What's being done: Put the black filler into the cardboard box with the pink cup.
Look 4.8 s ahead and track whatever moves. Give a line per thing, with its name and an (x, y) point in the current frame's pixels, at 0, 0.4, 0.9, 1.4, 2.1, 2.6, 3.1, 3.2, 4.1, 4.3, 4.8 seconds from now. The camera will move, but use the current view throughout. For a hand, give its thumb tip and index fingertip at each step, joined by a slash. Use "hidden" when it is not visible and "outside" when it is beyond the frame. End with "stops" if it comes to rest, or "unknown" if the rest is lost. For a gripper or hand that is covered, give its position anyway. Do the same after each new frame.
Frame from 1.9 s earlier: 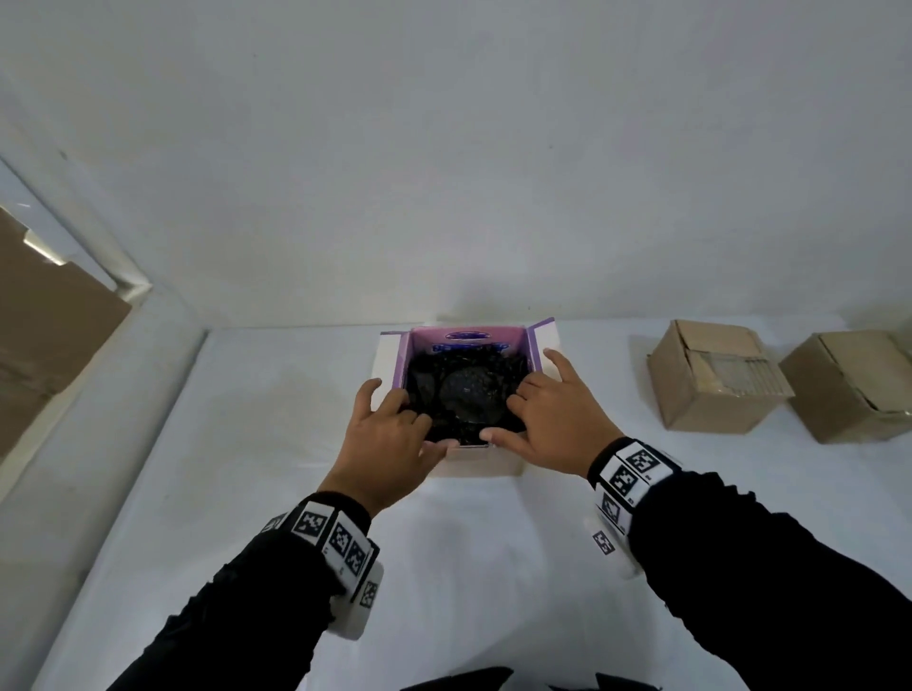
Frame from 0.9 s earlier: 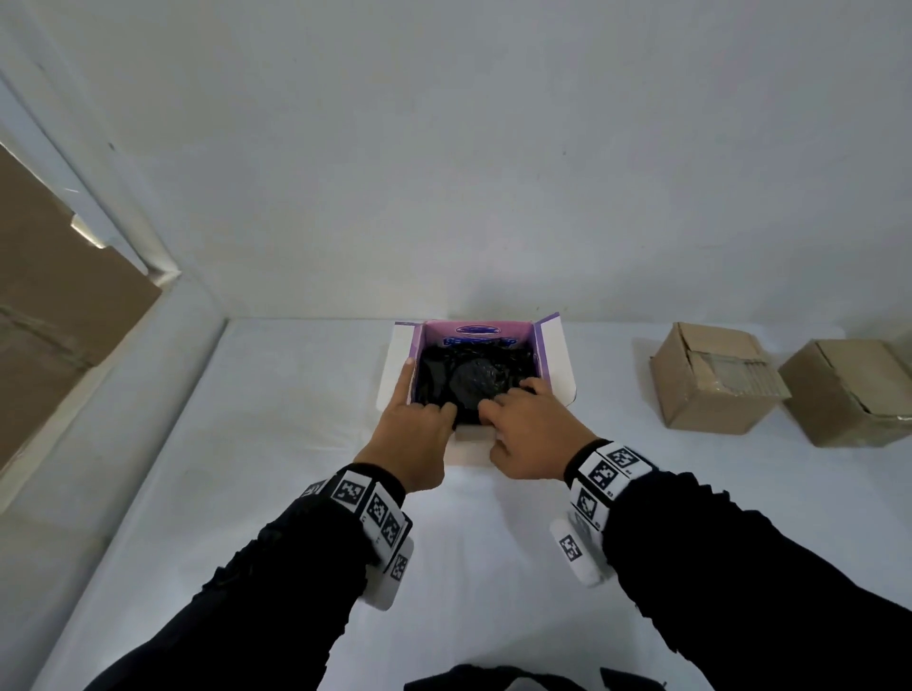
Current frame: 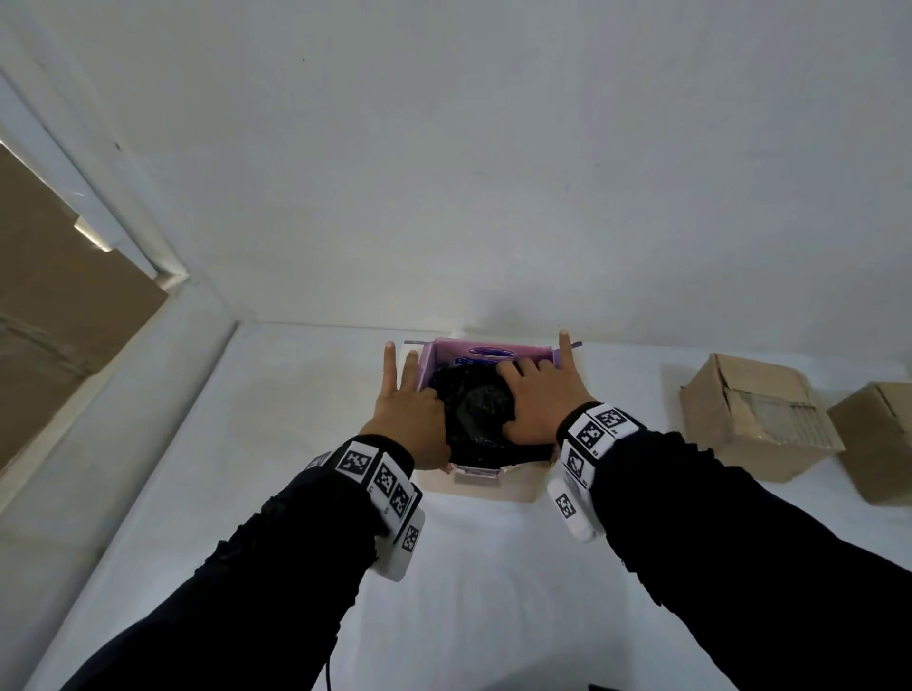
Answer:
cardboard box with pink lining: (487, 419) (485, 420) (480, 431) (482, 435) (482, 430) (481, 437) (486, 430) (483, 431) (494, 448) stops
black filler: (479, 413) (482, 417) (474, 428) (473, 428) (470, 426) (486, 469) stops
left hand: (449, 447)/(442, 403) (453, 464)/(431, 448) (471, 462)/(428, 469) (471, 505)/(439, 495) (451, 488)/(428, 421) (389, 389)/(365, 374) (415, 439)/(420, 388) (415, 439)/(423, 388) (446, 446)/(432, 416) (440, 450)/(435, 413) (431, 460)/(424, 452)
right hand: (501, 422)/(505, 368) (508, 421)/(516, 395) (507, 425)/(525, 428) (484, 450)/(502, 437) (485, 432)/(492, 379) (542, 422)/(570, 387) (526, 388)/(552, 346) (521, 387)/(552, 343) (571, 401)/(564, 377) (589, 444)/(571, 396) (511, 511)/(510, 484)

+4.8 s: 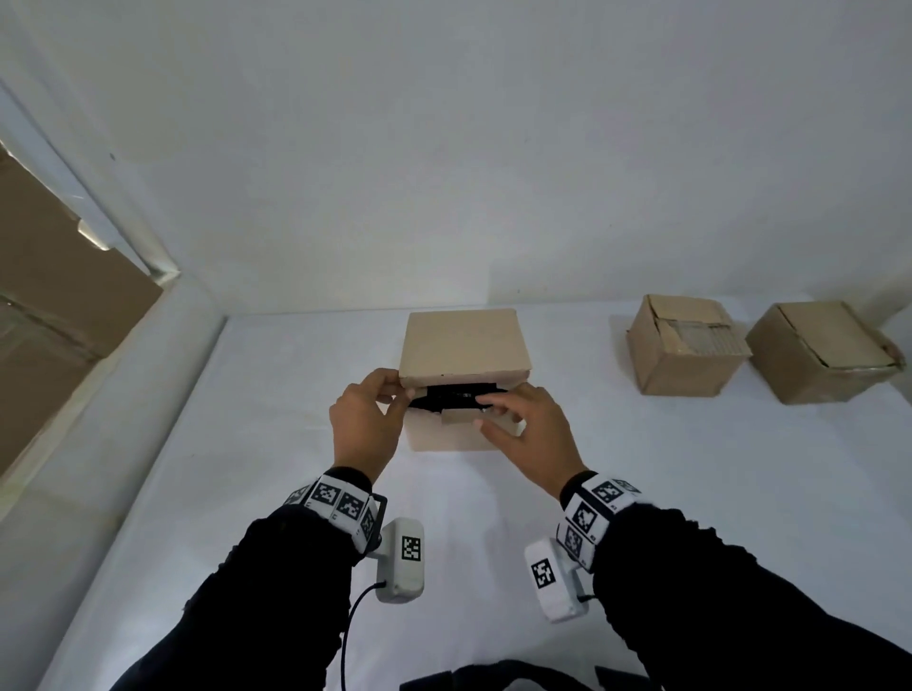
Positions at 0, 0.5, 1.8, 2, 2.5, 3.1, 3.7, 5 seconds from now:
cardboard box with pink lining: (463, 378) (460, 376) (460, 376) (459, 376) (461, 375) (461, 371) (462, 364) (466, 349)
left hand: (412, 389)/(404, 384) (407, 390)/(400, 404) (401, 396)/(397, 379) (410, 412)/(412, 402) (431, 416)/(429, 392) (441, 425)/(432, 394) (454, 413)/(436, 396) (439, 376)/(423, 351)
right hand: (481, 420)/(478, 400) (486, 422)/(500, 418) (525, 400)/(520, 396) (511, 411)/(515, 401) (469, 414)/(485, 419) (478, 402)/(502, 421) (480, 405)/(500, 412) (493, 382)/(503, 356)

